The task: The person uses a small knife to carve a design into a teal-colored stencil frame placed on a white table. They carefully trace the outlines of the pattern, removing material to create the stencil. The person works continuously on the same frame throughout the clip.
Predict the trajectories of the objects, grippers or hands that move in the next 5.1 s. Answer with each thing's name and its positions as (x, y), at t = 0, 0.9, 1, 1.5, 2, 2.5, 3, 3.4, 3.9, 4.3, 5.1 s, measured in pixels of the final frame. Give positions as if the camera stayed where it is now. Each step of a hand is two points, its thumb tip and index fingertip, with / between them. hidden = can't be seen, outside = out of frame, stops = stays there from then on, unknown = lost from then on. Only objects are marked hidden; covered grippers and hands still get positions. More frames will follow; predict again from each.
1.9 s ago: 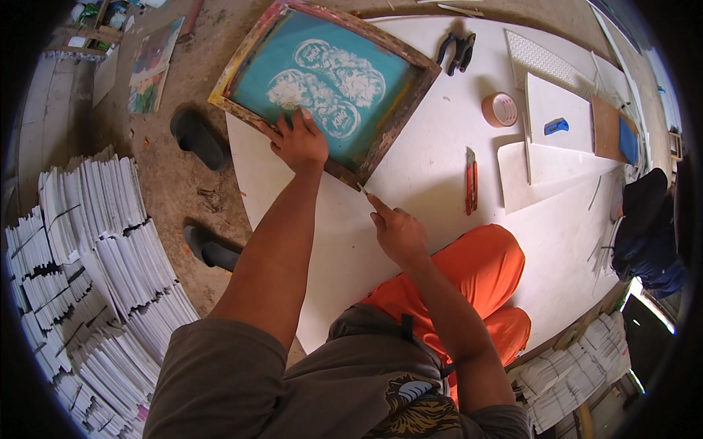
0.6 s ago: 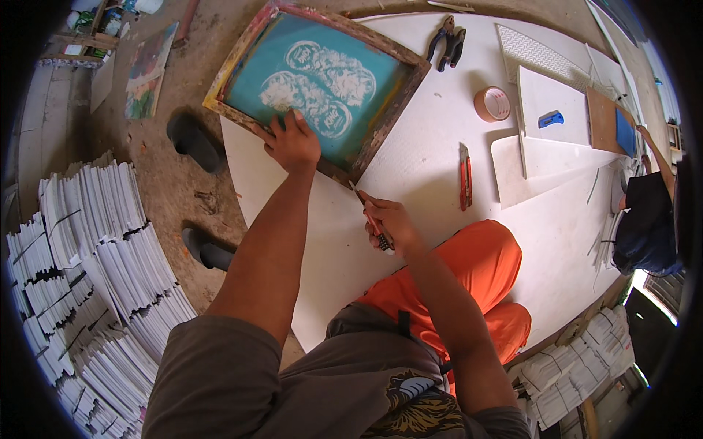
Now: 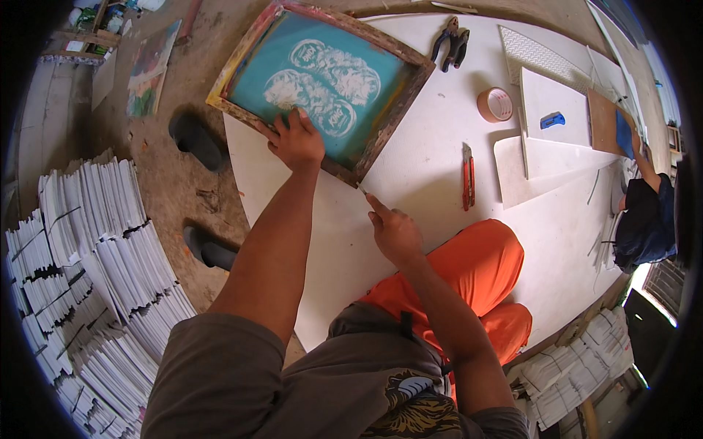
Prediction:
wooden screen frame with teal stencil: (322, 87) (321, 87) (321, 86) (321, 85) (318, 85) (310, 95) (301, 105) (305, 109) stops
small knife tool with red and black handle: (371, 201) (369, 202) (374, 207) (375, 220) (381, 226) (411, 233) (411, 191) (389, 153) (396, 154) (394, 146) (416, 161)
left hand: (303, 114)/(293, 111) (305, 114)/(293, 110) (305, 113)/(293, 109) (302, 113)/(292, 110) (313, 113)/(291, 107) (330, 167)/(307, 148) (319, 126)/(297, 121) (323, 133)/(298, 125) (327, 136)/(301, 126) stops
right hand: (373, 216)/(370, 196) (370, 213)/(368, 193) (371, 211)/(368, 191) (366, 206)/(361, 197) (381, 209)/(370, 202) (412, 221)/(404, 203) (402, 203)/(408, 198) (391, 159)/(393, 153) (398, 156)/(400, 153) (391, 149)/(396, 146) (408, 165)/(414, 166)

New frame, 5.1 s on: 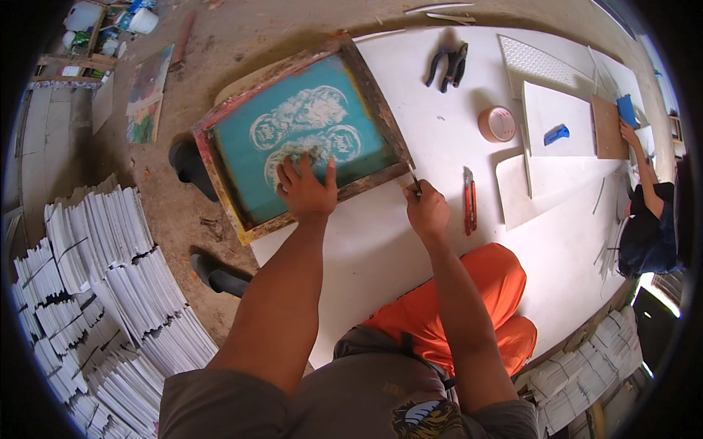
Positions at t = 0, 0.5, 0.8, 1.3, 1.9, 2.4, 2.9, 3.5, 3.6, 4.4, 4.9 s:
small knife tool with red and black handle: (417, 185) (412, 198) (405, 187) (405, 186) (401, 182) (402, 197) (400, 187) (399, 198) (400, 198) (402, 204) (394, 194)
right hand: (409, 190)/(415, 190) (409, 209)/(415, 187) (408, 209)/(410, 187) (406, 206)/(409, 185) (404, 208)/(407, 186) (397, 202)/(402, 182) (400, 207)/(404, 186) (397, 202)/(398, 184) (396, 202)/(397, 186) (403, 209)/(401, 194) (398, 216)/(401, 196)

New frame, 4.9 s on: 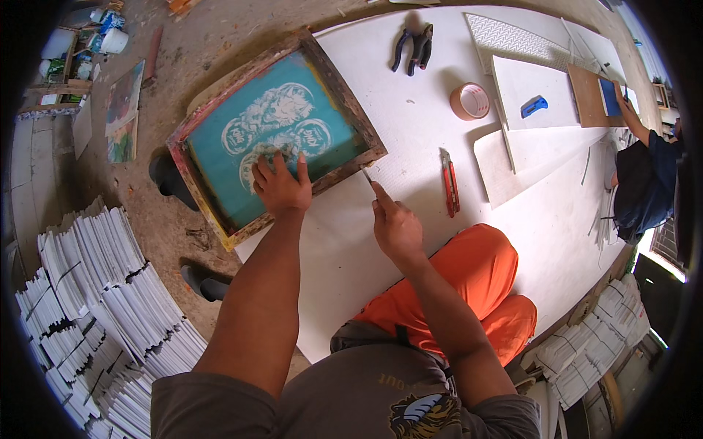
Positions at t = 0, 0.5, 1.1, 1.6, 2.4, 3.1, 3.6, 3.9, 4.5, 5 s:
right hand: (377, 205)/(378, 184) (380, 207)/(381, 183) (370, 202)/(374, 183) (370, 198)/(371, 184) (369, 201)/(370, 179) stops

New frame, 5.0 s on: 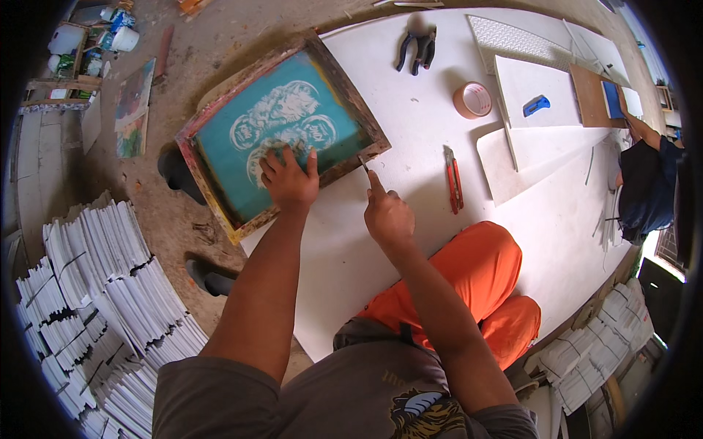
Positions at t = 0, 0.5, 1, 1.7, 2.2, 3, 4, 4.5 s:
small knife tool with red and black handle: (367, 171) (378, 199) (358, 179) (358, 177) (357, 177) (355, 182) (356, 174) (358, 200)
right hand: (372, 192)/(375, 174) (380, 182)/(365, 175) (363, 200)/(363, 179) (363, 201)/(364, 179) (363, 201)/(365, 180) (356, 198)/(358, 178) (362, 200)/(364, 179) (353, 197)/(354, 182)

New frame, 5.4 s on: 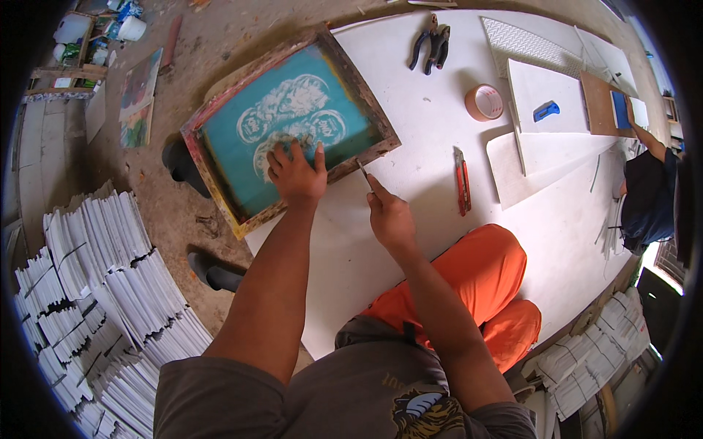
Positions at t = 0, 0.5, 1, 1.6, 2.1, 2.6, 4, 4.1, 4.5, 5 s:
small knife tool with red and black handle: (367, 177) (363, 174) (367, 202) (366, 179) (375, 202) (375, 179) (370, 172) (369, 172) (366, 166) (372, 185)
right hand: (371, 197)/(371, 177) (366, 199)/(368, 178) (368, 189)/(361, 179) (367, 193)/(368, 174) (379, 184)/(362, 178) (380, 199)/(381, 179) (373, 194)/(375, 175) (374, 193)/(375, 175) (373, 187)/(372, 177) (370, 185)/(369, 172)

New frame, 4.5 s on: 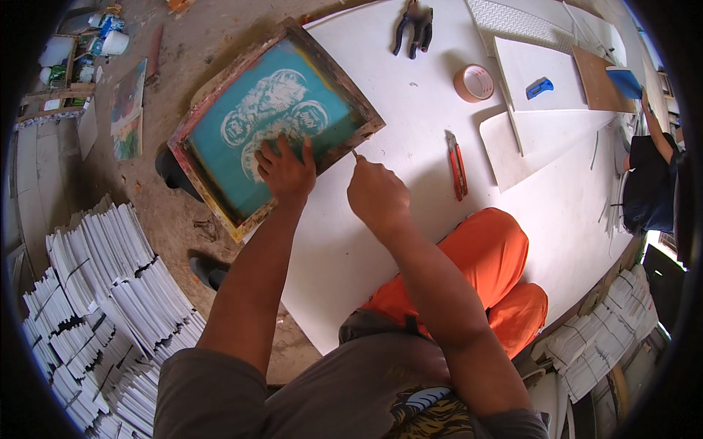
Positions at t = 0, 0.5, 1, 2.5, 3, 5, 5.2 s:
wooden screen frame with teal stencil: (275, 124) (274, 123) (273, 125) (284, 122) (296, 123) (299, 127) hidden
small knife tool with red and black handle: (356, 157) (363, 175) (362, 173) (413, 217) (390, 189) (375, 168) (381, 177)
left hand: (307, 143)/(279, 137) (308, 140)/(278, 135) (309, 141)/(279, 135) (330, 168)/(316, 152) (289, 158)/(267, 166) (296, 162)/(268, 171) unknown
right hand: (364, 178)/(363, 167) (362, 175)/(360, 163) (360, 179)/(360, 166) (409, 218)/(404, 191) (390, 202)/(392, 175) (385, 192)/(382, 172) (383, 189)/(381, 169)

